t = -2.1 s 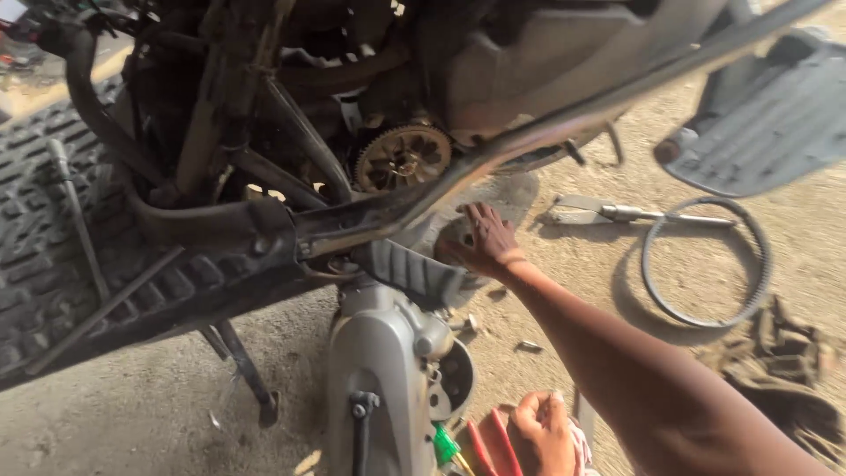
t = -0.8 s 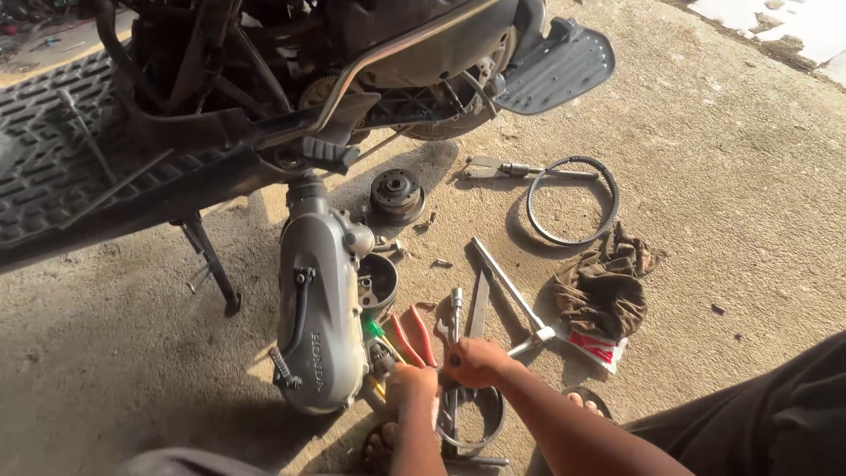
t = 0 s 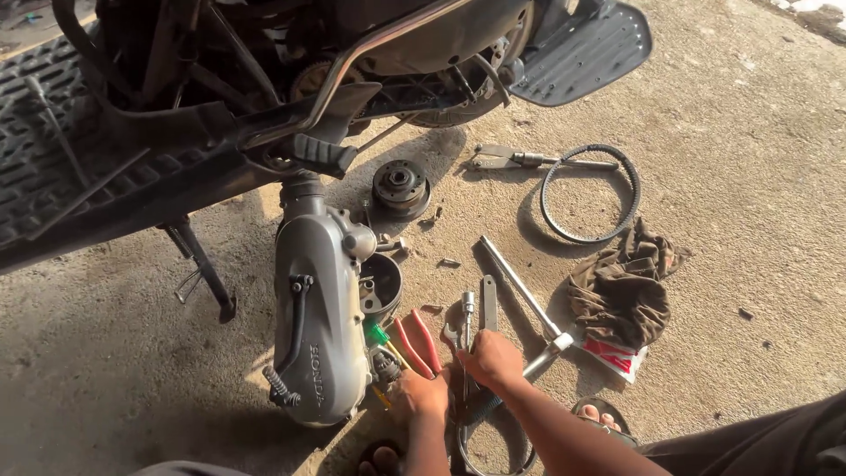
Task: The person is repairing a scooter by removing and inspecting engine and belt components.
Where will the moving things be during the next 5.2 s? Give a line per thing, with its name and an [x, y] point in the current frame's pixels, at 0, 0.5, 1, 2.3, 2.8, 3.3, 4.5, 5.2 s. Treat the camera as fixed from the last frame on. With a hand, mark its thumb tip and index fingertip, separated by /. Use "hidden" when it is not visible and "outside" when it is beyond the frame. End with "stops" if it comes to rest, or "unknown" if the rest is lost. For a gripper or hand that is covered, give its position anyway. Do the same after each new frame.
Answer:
pink and white cloth: [440, 420] [443, 418] [446, 417] [436, 408] hidden hidden [429, 404] [428, 328]
red-handled pliers: [420, 348] [411, 350] [440, 338] [562, 245] stops
green and yellow screwdriver: [393, 349] [393, 352] [408, 346] [524, 126] stops
open-end wrench: [452, 346] [452, 346] [452, 346] [463, 353] [538, 264] [543, 235] [542, 246] [542, 246]
T-handle socket wrench: [465, 357] [481, 351] [497, 347] [560, 315] stops
ring clamp tool with flat handle: [489, 386] [483, 379] [504, 380] [555, 374] stops
starter pinion gear: [383, 368] [383, 368] [383, 368] [383, 368] [383, 368] [383, 368] [389, 351] [393, 277]
left hand: [448, 370]/[419, 376] [443, 370]/[412, 369] [461, 362]/[449, 366] [419, 367]/[414, 367] [426, 384]/[424, 387] [414, 411]/[392, 413] [409, 344]/[380, 368] [393, 279]/[382, 309]
right hand: [459, 355]/[478, 359] [474, 344]/[485, 342] [491, 313]/[498, 314] [469, 372]/[476, 353] [542, 290]/[544, 286] [529, 261]/[535, 260] [479, 348]/[477, 348] [485, 344]/[485, 345]

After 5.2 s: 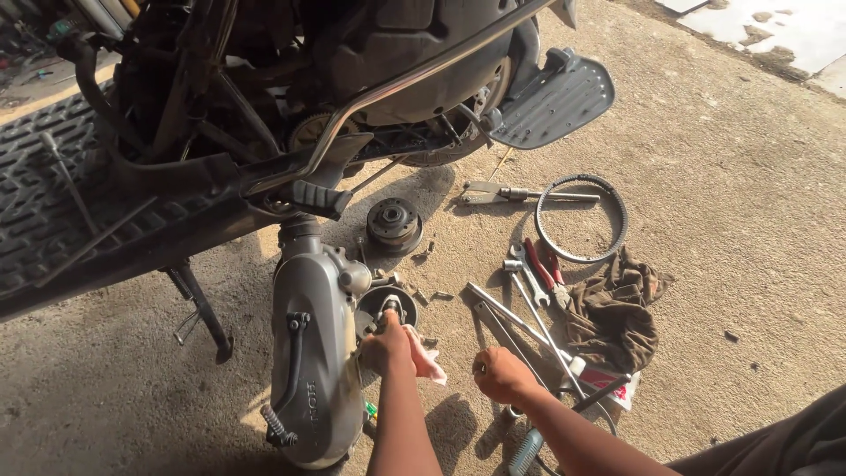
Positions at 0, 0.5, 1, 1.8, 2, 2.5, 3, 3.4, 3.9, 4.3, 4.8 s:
pink and white cloth: [424, 358] [441, 396] [470, 435] [465, 410] [465, 406] [468, 399] [461, 418] [465, 433] [467, 420] [443, 338] [431, 342]
ring clamp tool with flat handle: [545, 383] [545, 383] [545, 383] [545, 383] [545, 383] [545, 383] [545, 383] [545, 383] [545, 383] [545, 383] [523, 371]
long steel spanner: [518, 321] [518, 321] [518, 321] [518, 321] [518, 321] [518, 321] [518, 321] [518, 321] [518, 321] [518, 321] [491, 309]
small metal bushing: [480, 368] [476, 366] [475, 364] [482, 352] [479, 350] [481, 335] [485, 333] [489, 347] [488, 338] hidden hidden
left hand: [389, 311]/[378, 340] [420, 343]/[412, 344] [463, 371]/[457, 372] [462, 369]/[452, 367] [459, 369]/[452, 368] [465, 355]/[456, 356] [451, 360]/[447, 368] [458, 374]/[452, 380] [464, 359]/[458, 368] [441, 309]/[434, 311] [396, 323]/[409, 337]
right hand: [481, 373]/[480, 373] [477, 375]/[477, 372] [476, 373]/[478, 372] [481, 361]/[479, 357] [481, 357]/[478, 355] [481, 351]/[479, 341] [488, 349]/[490, 341] [489, 362]/[484, 349] [488, 355]/[485, 334] [505, 320]/[505, 297] [484, 335]/[502, 290]

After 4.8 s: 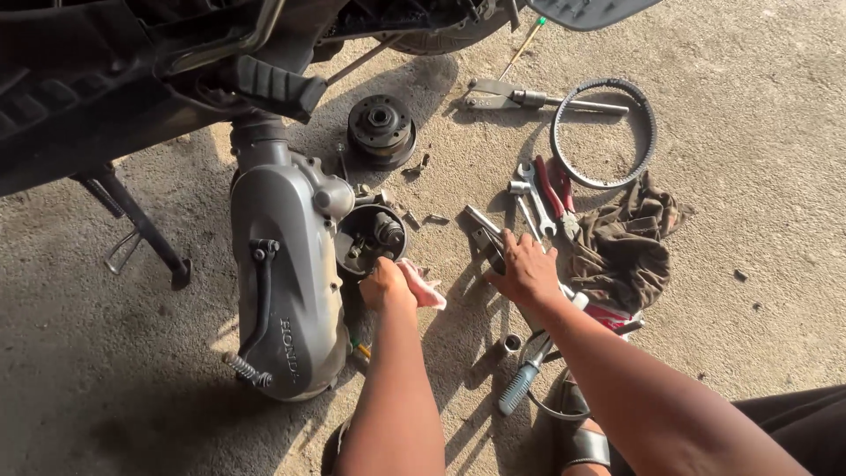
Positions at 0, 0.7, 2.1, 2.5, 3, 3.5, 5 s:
pink and white cloth: [422, 286] [432, 335] [475, 384] [472, 354] [445, 310] [448, 327] [429, 276]
green and yellow screwdriver: [362, 350] [362, 350] [574, 189] [575, 191] [598, 213] stops
T-handle socket wrench: [531, 229] [553, 242] [613, 387] stops
ring clamp tool with flat handle: [542, 324] [568, 305] [579, 337] [579, 337] [579, 337] [579, 337] [522, 203]
blue-handled ratchet wrench: [534, 361] [533, 332] [549, 366] stops
long steel spanner: [502, 241] [585, 243] [625, 280] stops
left hand: [383, 263]/[397, 279] [420, 277]/[420, 288] [484, 314]/[476, 323] [439, 288]/[451, 308] [429, 233]/[445, 252] [427, 313]/[433, 294] [410, 209]/[394, 237]
right hand: [483, 280]/[508, 228] [553, 223]/[558, 193] [570, 208]/[577, 216] [543, 244]/[547, 234] [465, 236]/[481, 248] [512, 289]/[502, 275] [524, 183]/[514, 189]

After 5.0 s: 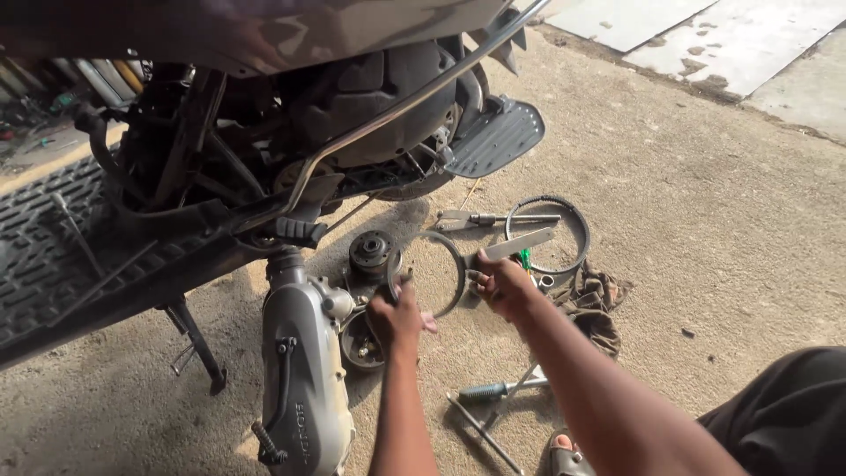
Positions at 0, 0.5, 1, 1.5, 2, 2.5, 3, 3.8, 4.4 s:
pink and white cloth: [426, 321] [406, 260] [303, 243] [272, 174] [271, 172] [269, 176] [270, 179] [274, 177] hidden
ring clamp tool with flat handle: [469, 264] [475, 229] [450, 198] [420, 201] [358, 177] [357, 178] [357, 180] [358, 174] hidden
left hand: [407, 278]/[399, 299] [420, 212]/[423, 205] [346, 215]/[319, 233] [279, 166]/[270, 172] [272, 164]/[262, 171] [273, 166]/[264, 177] [273, 170]/[265, 179] [276, 164]/[265, 171] [310, 135]/[303, 137]
right hand: [480, 251]/[475, 257] [461, 236]/[460, 241] [437, 218]/[444, 224] [423, 208]/[435, 216] [371, 187]/[373, 186] [359, 190]/[365, 187] [359, 185]/[361, 188] [381, 184]/[381, 173] [490, 267]/[499, 259]

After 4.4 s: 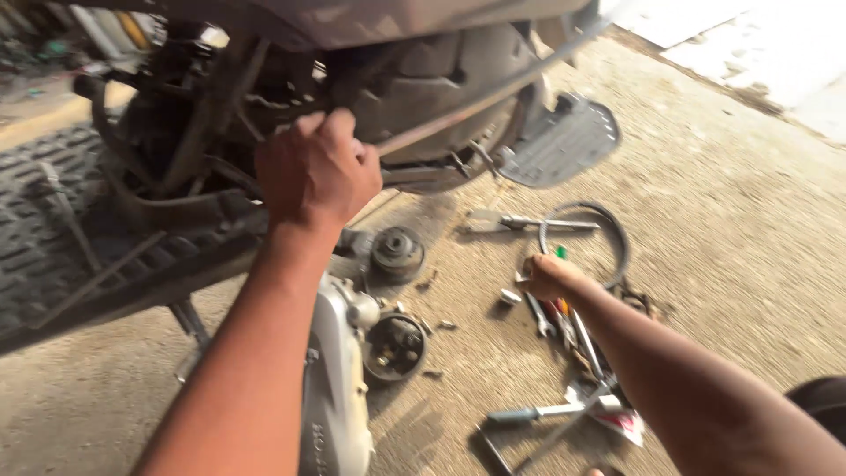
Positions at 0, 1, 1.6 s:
left hand: [354, 141]/[345, 143] [461, 334]/[457, 316] [477, 270]/[458, 274]
right hand: [517, 287]/[525, 278] [590, 288]/[574, 267] [512, 213]/[512, 204]

